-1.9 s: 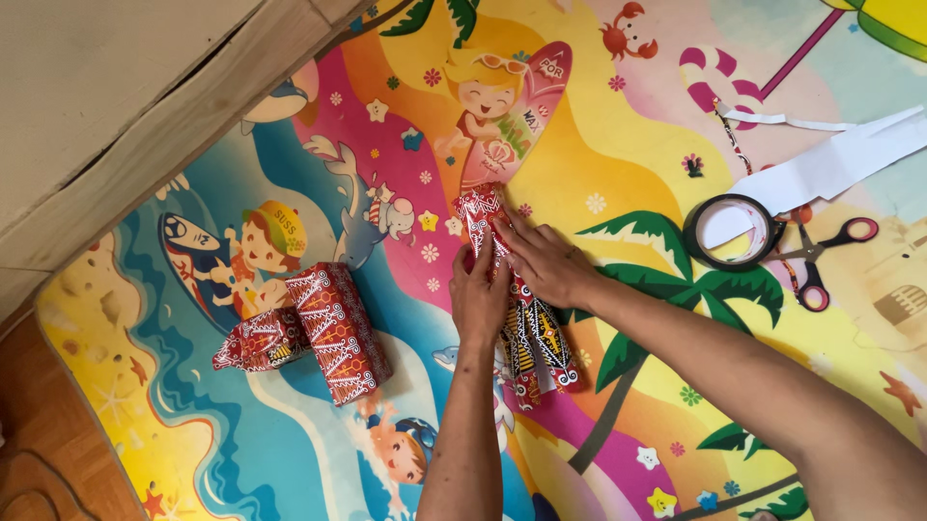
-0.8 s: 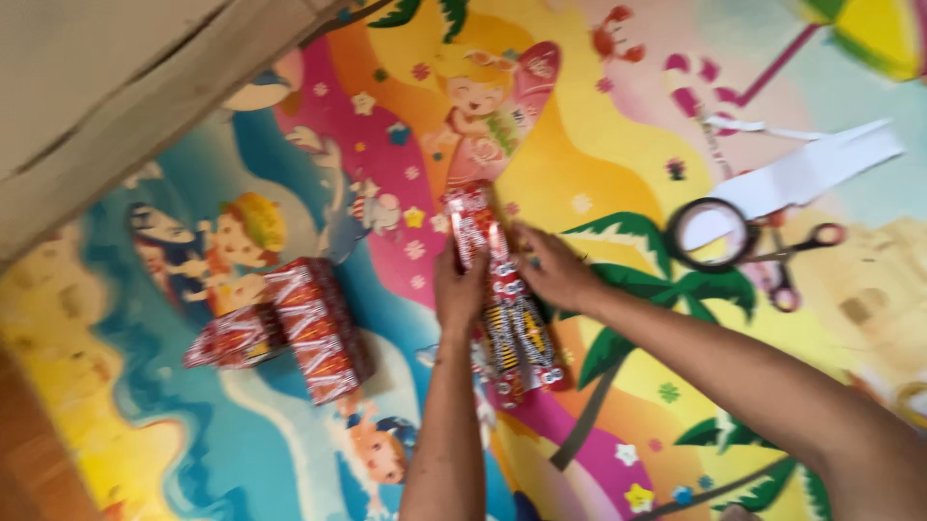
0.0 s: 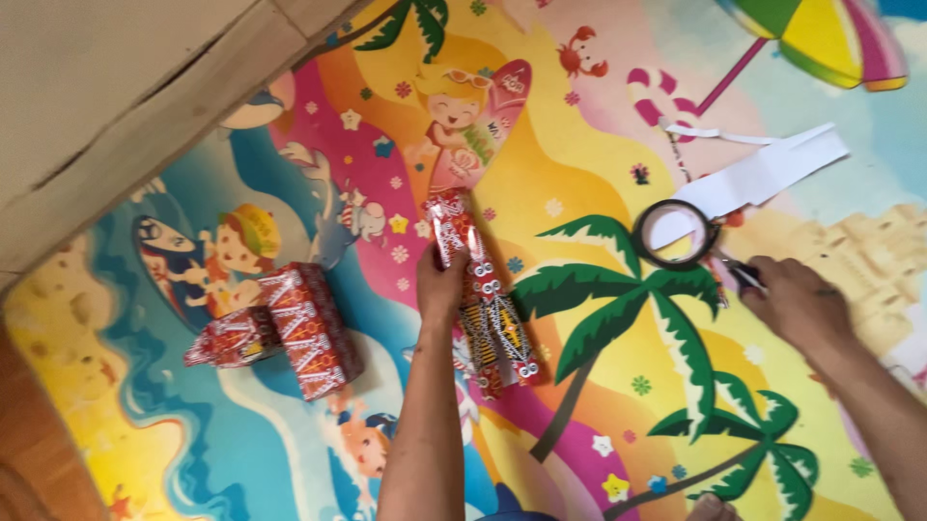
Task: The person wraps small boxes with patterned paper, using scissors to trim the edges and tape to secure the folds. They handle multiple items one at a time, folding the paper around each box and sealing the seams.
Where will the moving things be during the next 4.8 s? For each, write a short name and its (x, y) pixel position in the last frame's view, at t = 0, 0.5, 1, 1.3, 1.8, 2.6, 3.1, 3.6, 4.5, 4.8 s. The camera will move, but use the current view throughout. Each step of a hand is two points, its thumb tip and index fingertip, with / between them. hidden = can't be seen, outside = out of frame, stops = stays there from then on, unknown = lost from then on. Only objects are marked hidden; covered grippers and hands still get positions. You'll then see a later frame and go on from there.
pink box in red patterned wrapping paper: (468, 266) (474, 267) (474, 269) (476, 268) (481, 254) (390, 511) (254, 466) (376, 298) (396, 365) (389, 378)
black and red scissors: (739, 271) (793, 266) (827, 237) (716, 243) (668, 269) outside outside (462, 426) (456, 453) outside
left hand: (467, 249)/(456, 238) (472, 251)/(459, 241) (470, 253)/(460, 241) (475, 252)/(462, 247) (489, 253)/(472, 237) (441, 505)/(344, 439) (258, 456)/(226, 363) (347, 333)/(354, 293) (432, 375)/(392, 317) (419, 389)/(394, 325)
right hand: (748, 295)/(754, 272) (792, 314)/(812, 257) (771, 276)/(811, 224) (695, 272)/(722, 237) (648, 295)/(661, 263) outside outside/(404, 516) (497, 343)/(506, 327) (449, 389)/(469, 362) (448, 473)/(478, 418)

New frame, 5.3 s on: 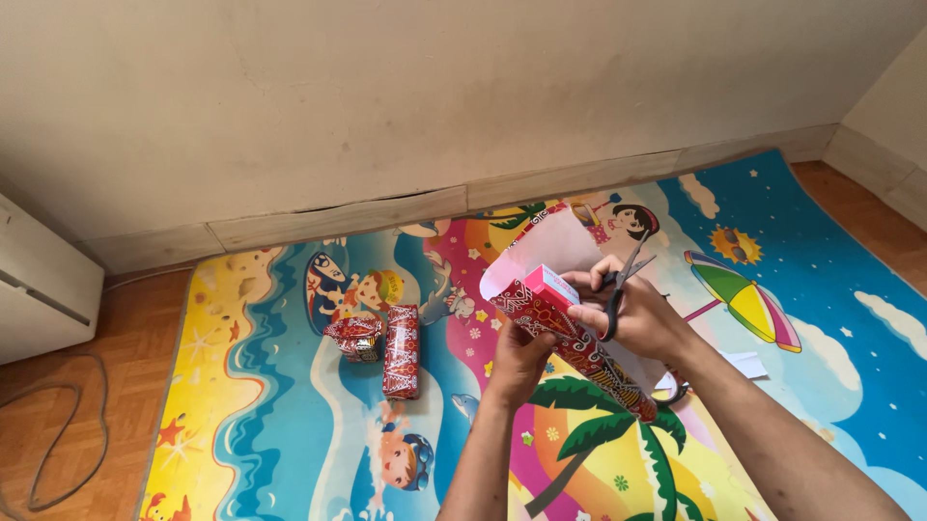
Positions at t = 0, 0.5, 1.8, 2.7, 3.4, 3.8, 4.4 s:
pink box in red patterned wrapping paper: (550, 301) (541, 302) (519, 294) (520, 300) (477, 282) (486, 287) (485, 284)
black and red scissors: (618, 288) (613, 291) (593, 332) (618, 297) (548, 353) (557, 343) (559, 346)
left hand: (554, 336)/(546, 304) (557, 329)/(553, 308) (504, 293)/(497, 282) (508, 296)/(501, 281) (447, 289)/(450, 274) (466, 288)/(469, 276) (463, 287)/(470, 272)
right hand: (573, 315)/(596, 294) (571, 316)/(594, 300) (561, 327)/(584, 304) (588, 315)/(616, 272) (523, 393)/(544, 359) (529, 371)/(538, 337) (534, 374)/(559, 368)

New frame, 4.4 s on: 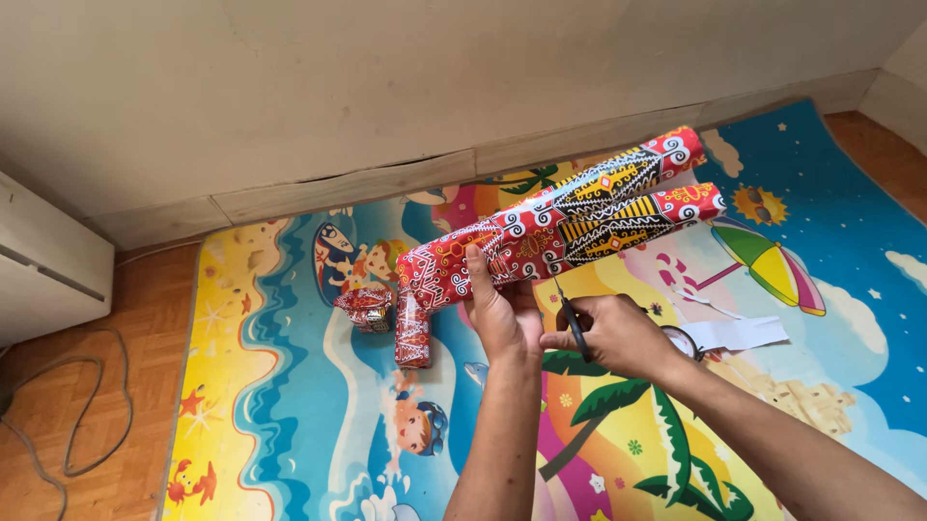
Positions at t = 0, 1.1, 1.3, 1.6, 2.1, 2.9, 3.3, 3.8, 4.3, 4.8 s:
pink box in red patterned wrapping paper: (492, 252) (508, 259) (508, 259) (509, 264) (511, 264) (509, 262) (512, 265) (512, 268) (508, 267) (485, 264)
black and red scissors: (569, 314) (582, 306) (582, 304) (585, 307) (587, 305) (588, 306) (589, 309) (588, 307) (585, 301) (587, 337)
left hand: (470, 254)/(477, 239) (493, 259)/(502, 248) (491, 258)/(498, 247) (499, 259)/(509, 249) (498, 260)/(510, 250) (497, 260)/(506, 251) (497, 259)/(509, 250) (507, 263)/(505, 254) (504, 261)/(502, 251) (475, 259)/(477, 250)
right hand: (544, 342)/(570, 336) (554, 332)/(582, 325) (552, 331)/(581, 325) (553, 331)/(571, 308) (555, 325)/(555, 303) (558, 332)/(563, 308) (560, 333)/(559, 312) (555, 327)/(559, 318) (554, 321)/(565, 309) (564, 378)/(566, 355)

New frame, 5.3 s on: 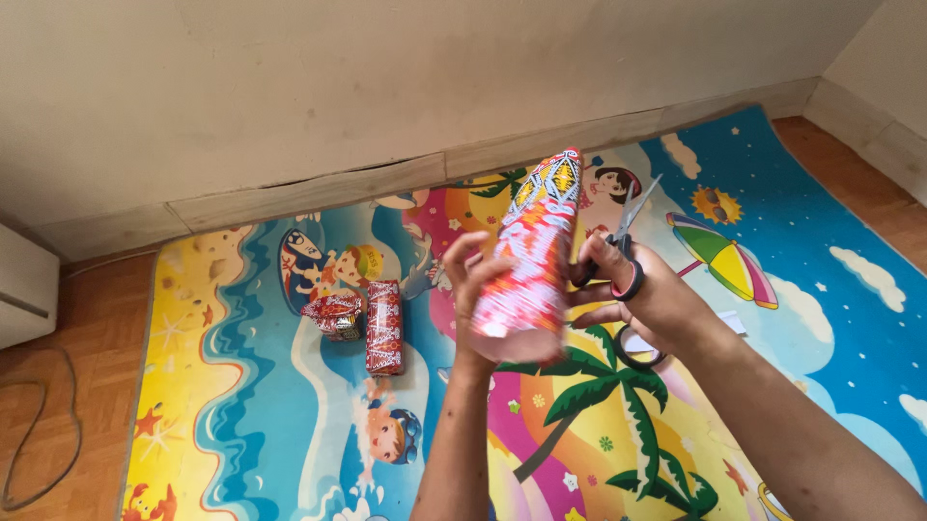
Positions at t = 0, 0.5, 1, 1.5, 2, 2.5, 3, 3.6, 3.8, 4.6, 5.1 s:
pink box in red patterned wrapping paper: (527, 272) (594, 217) (529, 218) (483, 215) (506, 235) (502, 231) (494, 230) (507, 237) (514, 239) (505, 234) (496, 232)
black and red scissors: (624, 242) (669, 232) (612, 257) (577, 305) (592, 295) (592, 291) (589, 293) (596, 296) (603, 295) (598, 291) (594, 301)
left hand: (542, 296)/(512, 264) (498, 268)/(489, 234) (491, 255)/(488, 236) (449, 238)/(445, 225) (474, 250)/(469, 234) (470, 248)/(465, 234) (462, 246)/(462, 233) (474, 251)/(473, 238) (482, 255)/(480, 242) (470, 252)/(473, 238) (459, 253)/(468, 241)
right hand: (600, 236)/(580, 264) (595, 245)/(593, 211) (556, 264)/(577, 248) (549, 343)/(558, 310) (562, 338)/(564, 295) (560, 324)/(576, 312) (556, 320)/(579, 323) (566, 337)/(572, 306) (569, 324)/(579, 298) (564, 315)/(584, 318) (567, 341)/(576, 322)

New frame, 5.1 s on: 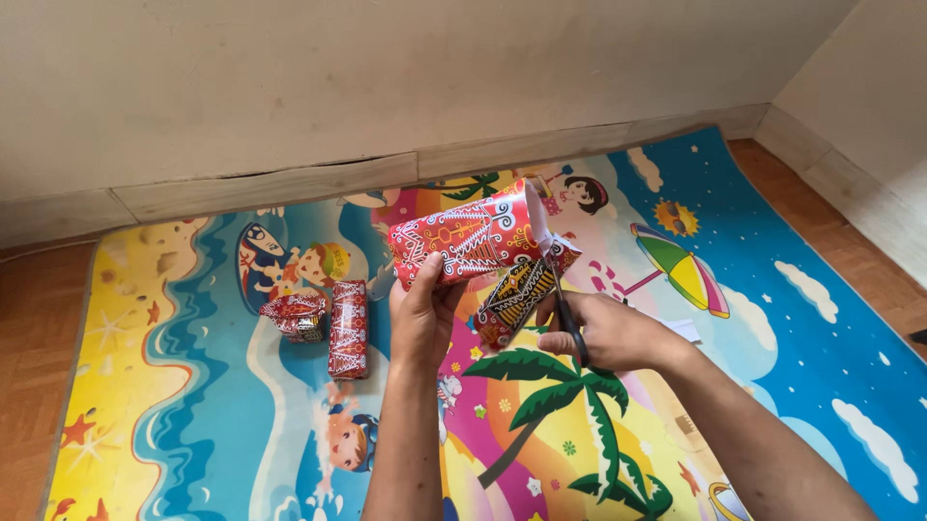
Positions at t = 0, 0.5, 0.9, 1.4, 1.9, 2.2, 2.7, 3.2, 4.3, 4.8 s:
pink box in red patterned wrapping paper: (468, 236) (466, 234) (477, 251) (494, 243) (480, 267) (479, 303) (490, 312) (472, 283) (530, 285) (556, 277)
black and red scissors: (562, 305) (559, 300) (568, 277) (578, 288) (604, 299) (583, 321) (648, 361) hidden (635, 405) (635, 405)
curled offcut of patterned wrapping paper: (519, 294) (533, 264) (580, 252) (585, 252) (580, 334) (573, 314) (573, 314) (573, 314) (573, 314) hidden
left hand: (430, 256)/(439, 245) (427, 258)/(433, 247) (442, 268)/(447, 255) (464, 258)/(466, 246) (455, 280)/(452, 273) (460, 311)/(438, 301) (459, 316)/(465, 307) (436, 300)/(445, 286) (537, 323)/(524, 298) (485, 304)/(493, 243)
right hand: (536, 345)/(544, 326) (551, 334)/(525, 330) (556, 297)/(534, 310) (551, 309)/(565, 313) (575, 307)/(601, 301) (580, 347)/(593, 320) (643, 373)/(660, 371) (563, 268)/(570, 258) (565, 317)/(565, 235) (560, 307)/(568, 274)

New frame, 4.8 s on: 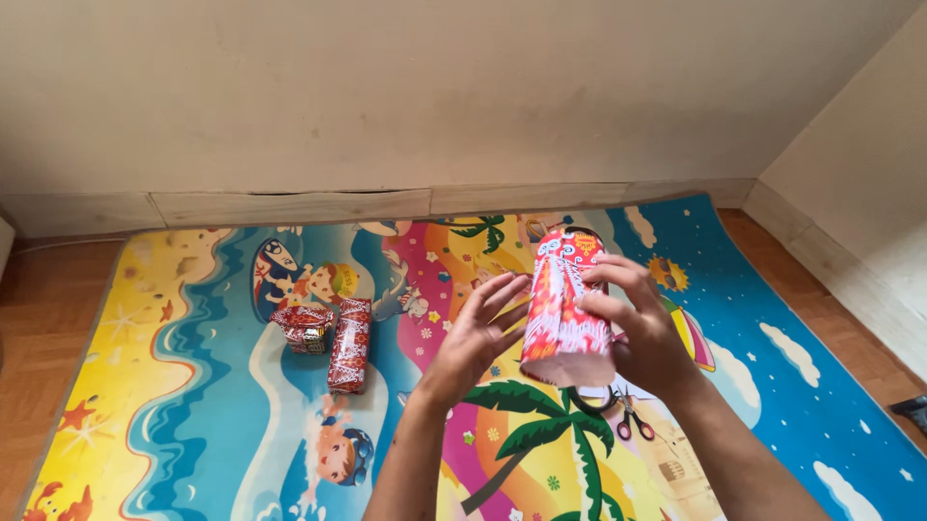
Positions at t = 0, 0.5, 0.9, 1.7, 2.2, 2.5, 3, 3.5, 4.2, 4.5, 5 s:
pink box in red patterned wrapping paper: (568, 307) (543, 314) (561, 302) (572, 334) (570, 342) (576, 358) (571, 350) (573, 355) (559, 322) (533, 316) (526, 313)
left hand: (503, 324)/(512, 272) (535, 324)/(515, 272) (553, 352)/(518, 302) (559, 370)/(565, 334) (559, 377)/(571, 345) (560, 386)/(578, 360) (552, 382)/(577, 360) (564, 378)/(589, 358) (557, 352)/(525, 275) (508, 306)/(482, 283) (495, 302)/(513, 295)
right hand: (569, 336)/(580, 303) (588, 333)/(563, 307) (567, 349)/(579, 286) (591, 370)/(578, 347) (594, 375)/(578, 348) (601, 398)/(581, 362) (586, 402)/(573, 384) (632, 346)/(590, 347) (574, 355)/(573, 291) (584, 321)/(567, 278) (573, 339)/(591, 297)

